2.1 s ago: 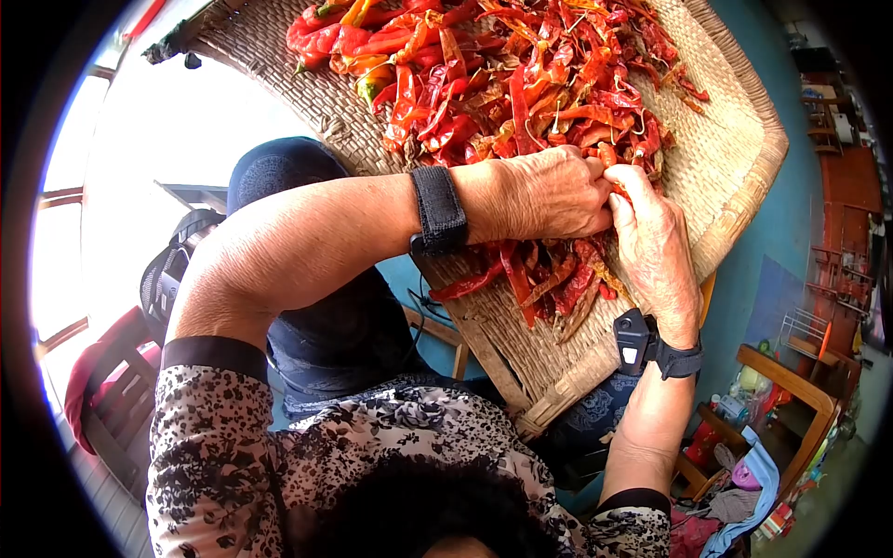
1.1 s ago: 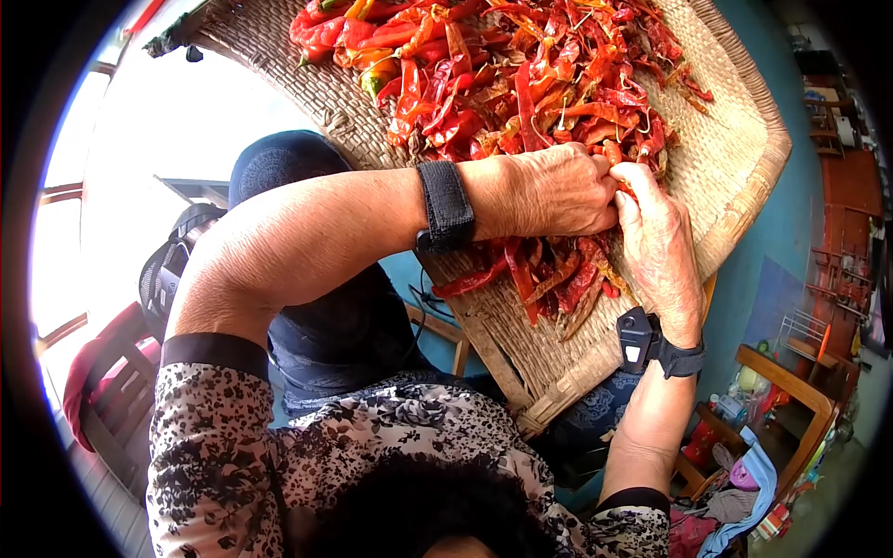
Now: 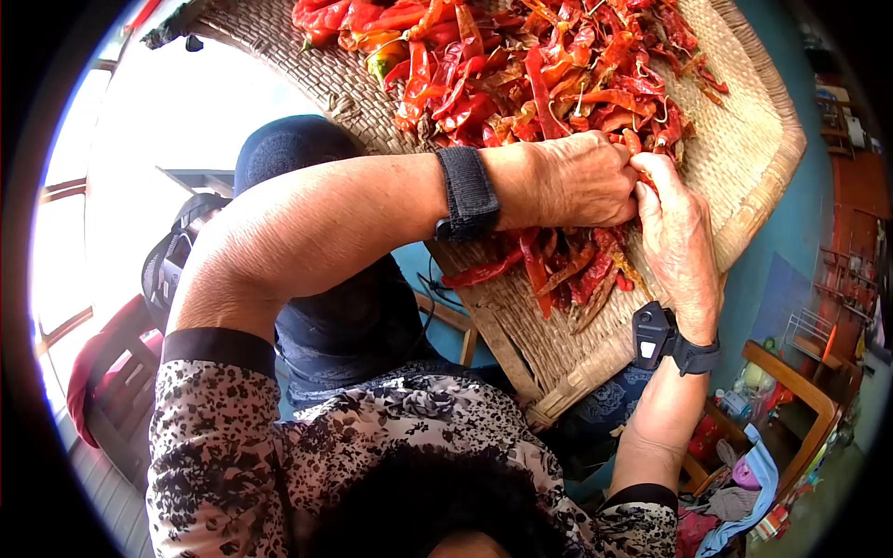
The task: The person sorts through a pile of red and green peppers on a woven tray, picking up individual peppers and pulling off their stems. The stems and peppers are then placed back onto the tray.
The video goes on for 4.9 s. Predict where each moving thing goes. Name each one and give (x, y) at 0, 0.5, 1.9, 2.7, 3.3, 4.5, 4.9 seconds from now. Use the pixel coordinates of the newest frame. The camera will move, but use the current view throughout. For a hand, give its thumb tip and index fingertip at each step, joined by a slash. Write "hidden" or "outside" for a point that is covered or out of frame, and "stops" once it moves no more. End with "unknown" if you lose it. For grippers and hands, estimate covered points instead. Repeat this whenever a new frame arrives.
thin orange-red dried pepper: (645, 179) (645, 179) (647, 181) (782, 276) hidden hidden hidden
left hand: (601, 193)/(601, 185) (601, 193)/(600, 185) (605, 192)/(605, 186) (686, 89)/(677, 103) (685, 54)/(677, 80) (675, 54)/(658, 75) (675, 59)/(655, 80)
right hand: (644, 183)/(639, 154) (645, 185)/(641, 156) (645, 183)/(641, 155) (810, 251)/(806, 240) (675, 161)/(695, 118) (741, 267)/(755, 250) (701, 171)/(714, 148)

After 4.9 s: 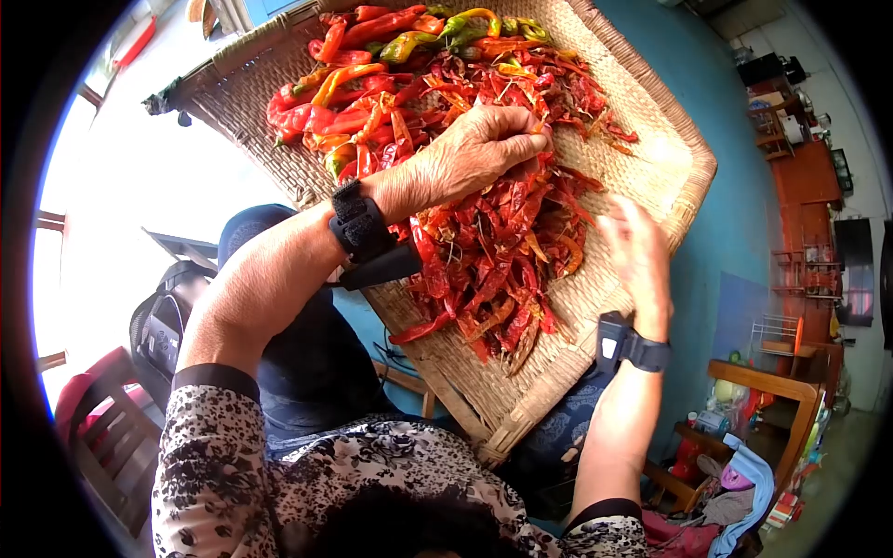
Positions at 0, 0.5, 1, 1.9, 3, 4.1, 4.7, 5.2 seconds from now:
long curved red pepper: hidden (601, 216) (677, 273) hidden hidden hidden hidden hidden
curved orange dried pepper: (573, 252) (573, 252) (573, 252) (573, 252) (613, 262) hidden hidden hidden
left hand: (548, 137)/(537, 156) (544, 134)/(533, 155) (556, 146)/(550, 163) (548, 145)/(535, 159) (506, 159)/(515, 141) (533, 173)/(534, 149) (506, 328)/(560, 297) (504, 184)/(503, 180)
right hand: (600, 219)/(612, 196) (613, 226)/(609, 211) (674, 289)/(685, 279) (663, 242)/(668, 237) (625, 239)/(630, 227) (589, 248)/(587, 243) (693, 265)/(697, 257) (585, 170)/(587, 166)

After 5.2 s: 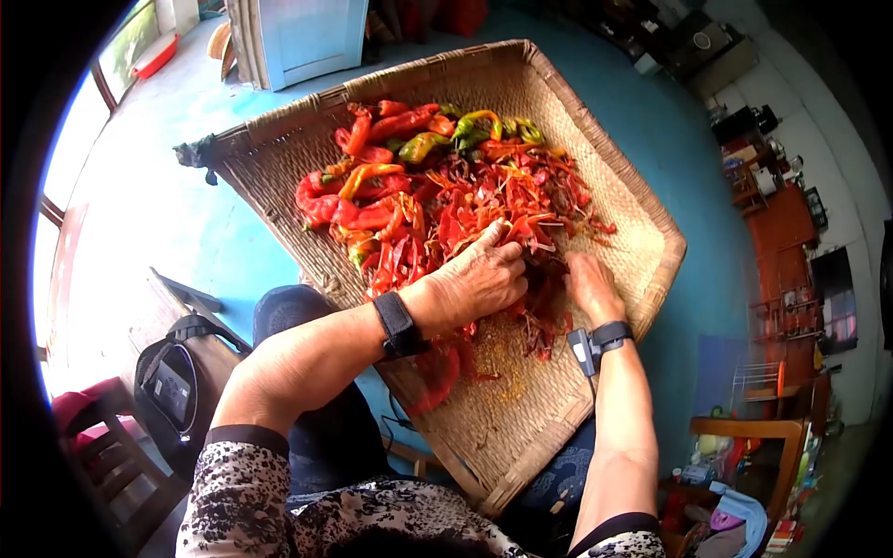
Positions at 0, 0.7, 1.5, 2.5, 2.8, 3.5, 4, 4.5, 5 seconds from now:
red pepper with long stem: hidden (553, 277) (652, 353) hidden hidden hidden hidden hidden hidden
slim red pepper with stem: hidden hidden hidden hidden (545, 241) (690, 332) hidden hidden hidden
left hand: (504, 286)/(503, 282) (537, 287)/(525, 275) (498, 265)/(521, 244) (520, 224)/(516, 226) (547, 251)/(543, 250) (512, 241)/(524, 209) (521, 337)/(534, 328) (537, 314)/(549, 300) (509, 286)/(515, 267)
right hand: (569, 266)/(571, 262) (650, 358)/(665, 339) (648, 358)/(656, 358) (697, 322)/(701, 313) (669, 339)/(679, 331) (668, 337)/(673, 337) (566, 319)/(570, 280) (571, 311)/(570, 288) (560, 316)/(558, 294)

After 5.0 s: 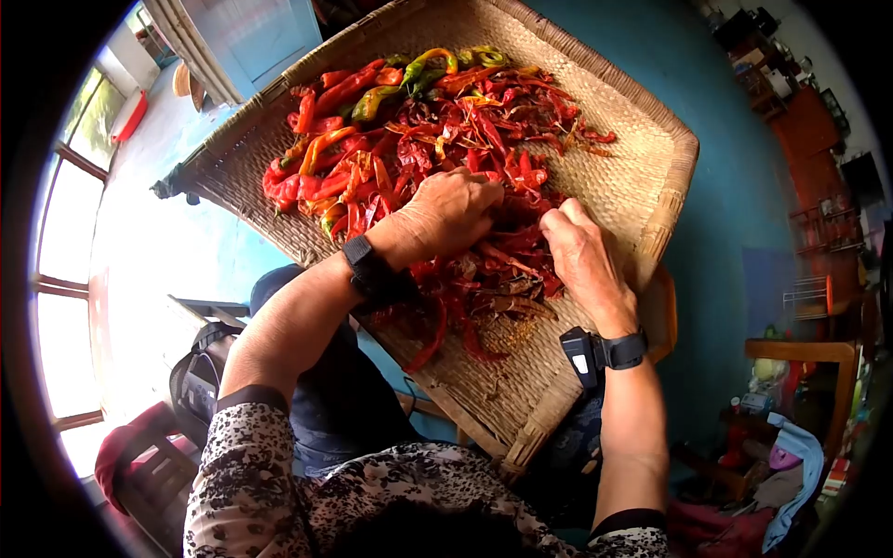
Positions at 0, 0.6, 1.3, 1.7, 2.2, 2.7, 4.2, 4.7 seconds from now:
yellowish dried pepper: hidden hidden (530, 215) (666, 214) hidden hidden hidden hidden
orange-red dried pepper: hidden hidden hidden hidden hidden hidden (551, 236) (685, 217)
left hand: (487, 217)/(491, 194) (503, 160)/(500, 158) (527, 187)/(540, 200) (496, 182)/(498, 162) (496, 206)/(505, 189) (505, 207)/(512, 196) (519, 222)/(523, 215) (383, 171)/(372, 147)
right hand: (555, 239)/(547, 215) (543, 225)/(539, 221) (497, 226)/(502, 219) (660, 216)/(661, 222) (621, 235)/(632, 212) (653, 214)/(648, 212) (582, 249)/(593, 202) (670, 225)/(678, 213)

